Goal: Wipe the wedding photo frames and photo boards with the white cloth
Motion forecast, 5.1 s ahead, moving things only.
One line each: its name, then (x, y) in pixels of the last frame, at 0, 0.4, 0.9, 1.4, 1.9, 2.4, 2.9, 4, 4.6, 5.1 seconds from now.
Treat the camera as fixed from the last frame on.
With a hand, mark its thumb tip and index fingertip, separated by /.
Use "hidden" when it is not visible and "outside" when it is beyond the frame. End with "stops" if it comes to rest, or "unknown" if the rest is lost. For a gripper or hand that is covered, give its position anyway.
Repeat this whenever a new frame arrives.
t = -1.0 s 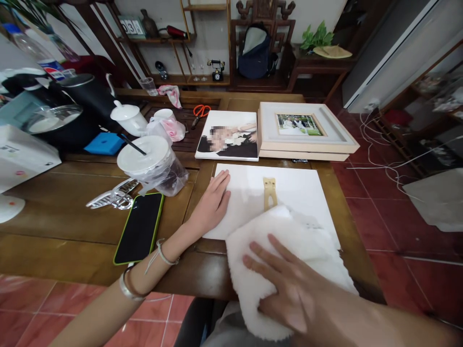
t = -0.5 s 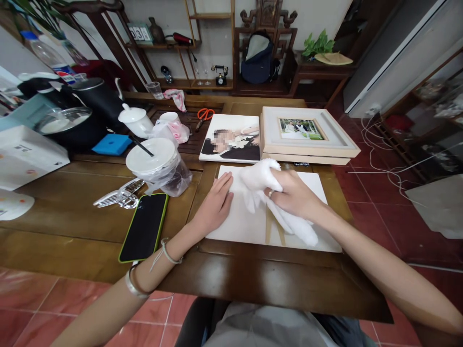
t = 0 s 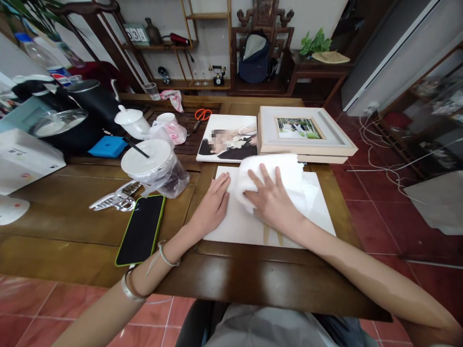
white cloth: (273, 183) (275, 242) (280, 190) (261, 227) (305, 198) (249, 179) (323, 186) (310, 182) (330, 246) (303, 178)
right hand: (252, 200)/(244, 197) (248, 278)/(243, 277) (288, 206)/(275, 206) (240, 260)/(237, 264) (316, 207)/(316, 215) (244, 170)/(240, 170) (323, 187)/(317, 186) (315, 206)/(306, 209) (358, 266)/(329, 254) (306, 194)/(300, 192)

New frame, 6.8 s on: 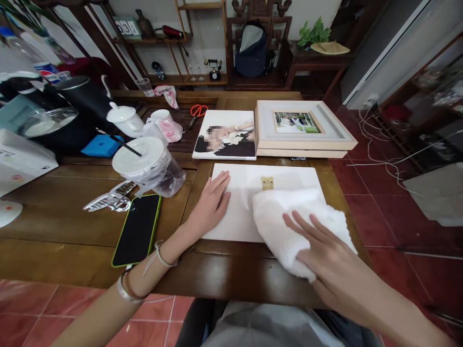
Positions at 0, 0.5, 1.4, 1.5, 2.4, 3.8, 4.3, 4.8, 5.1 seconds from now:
white cloth: (300, 227) (292, 170) (287, 240) (286, 230) (277, 206) (258, 220) (289, 220) (246, 168) (271, 173)
right hand: (320, 270)/(296, 264) (299, 198)/(287, 194) (310, 285)/(270, 267) (307, 257)/(290, 251) (258, 236)/(250, 236) (238, 254)/(229, 255) (306, 236)/(301, 236) (245, 182)/(225, 180) (277, 194)/(258, 192)

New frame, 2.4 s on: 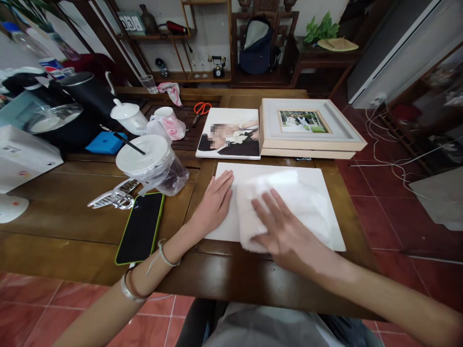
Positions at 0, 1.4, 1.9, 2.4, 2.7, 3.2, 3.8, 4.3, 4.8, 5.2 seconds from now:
white cloth: (282, 207) (262, 221) (294, 223) (250, 168) (276, 174) (339, 192) (329, 181) (345, 194) (366, 210) (291, 175)
left hand: (231, 191)/(238, 177) (228, 187)/(236, 176) (234, 194)/(239, 181) (233, 194)/(239, 189) (234, 195)/(239, 180) stops
right hand: (261, 238)/(254, 237) (241, 255)/(232, 256) (313, 240)/(307, 240) (249, 182)/(229, 180) (282, 195)/(262, 193) (354, 211)/(330, 208) (331, 201)/(326, 213) unknown

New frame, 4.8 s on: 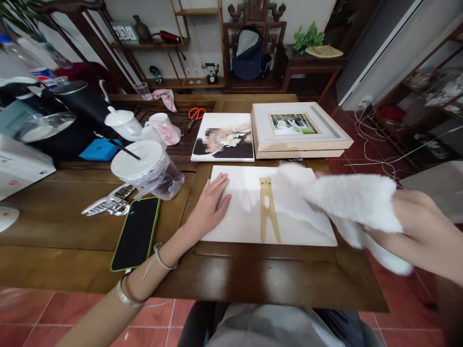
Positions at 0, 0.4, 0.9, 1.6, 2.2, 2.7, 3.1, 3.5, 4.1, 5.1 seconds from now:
white cloth: (351, 204) (283, 175) (290, 239) (272, 178) (280, 235) (309, 222) (269, 179) (254, 213) (328, 212) (298, 203)
left hand: (229, 195)/(233, 180) (229, 195)/(233, 181) (230, 196)/(232, 180) (229, 195)/(232, 180) (229, 195)/(232, 181) (228, 195)/(232, 181) (225, 189)/(232, 178) (220, 186)/(228, 175) (225, 192)/(226, 179) (226, 198)/(212, 177)
right hand: (353, 211)/(355, 224) (283, 202)/(266, 196) (313, 281)/(275, 275) (271, 200)/(253, 197) (264, 275)/(247, 267) (320, 228)/(319, 241) (255, 196)/(243, 196) (237, 248)/(234, 251) (357, 222)/(340, 226) (292, 228)/(279, 224)

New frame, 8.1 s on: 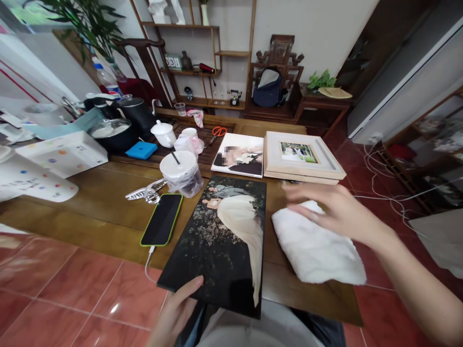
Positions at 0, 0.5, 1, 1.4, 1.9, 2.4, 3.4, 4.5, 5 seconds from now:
dark wedding photo board with white back: (223, 239) (224, 230) (225, 221) (230, 200) (230, 185) (229, 180) (226, 173) (237, 174) (237, 174)
white wedding portrait photo board: (239, 154) (237, 154) (236, 146) (239, 138) (238, 141) (237, 152) stops
right hand: (293, 209)/(285, 203) (240, 177)/(235, 157) (240, 159)/(236, 147) (244, 148)/(240, 139) (245, 151)/(235, 141) (239, 164)/(229, 154) (239, 173)/(233, 160) (291, 178)/(285, 168) (288, 180)/(284, 169)

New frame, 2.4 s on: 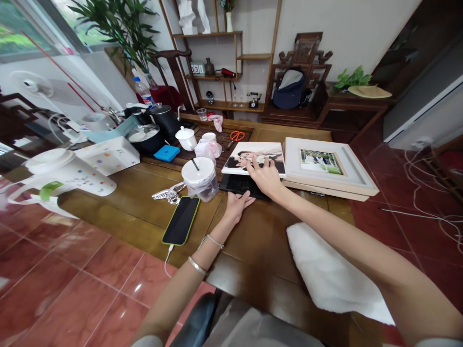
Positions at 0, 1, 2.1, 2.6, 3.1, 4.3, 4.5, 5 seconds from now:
white cloth: (334, 275) (334, 275) (334, 275) (334, 275) (334, 275) (334, 275) (343, 277) (432, 278)
dark wedding photo board with white back: (245, 187) (241, 180) (252, 181) (252, 180) hidden hidden hidden hidden
pale wooden frame with garden wedding photo: (323, 162) (323, 162) (323, 162) (323, 162) (323, 162) (292, 187) (274, 200) (255, 232)
left hand: (250, 190)/(239, 190) (249, 173)/(245, 173) (250, 170)/(245, 173) (251, 169)/(250, 175) (279, 168)/(268, 178) (237, 190)/(243, 187) (218, 208)/(226, 203) (206, 240)/(208, 230)
right hand: (255, 172)/(246, 161) (254, 180)/(249, 167) (311, 190)/(305, 178) (306, 191)/(303, 179) (363, 170)/(371, 170) (383, 325)/(384, 301) (331, 312)/(319, 301) outside

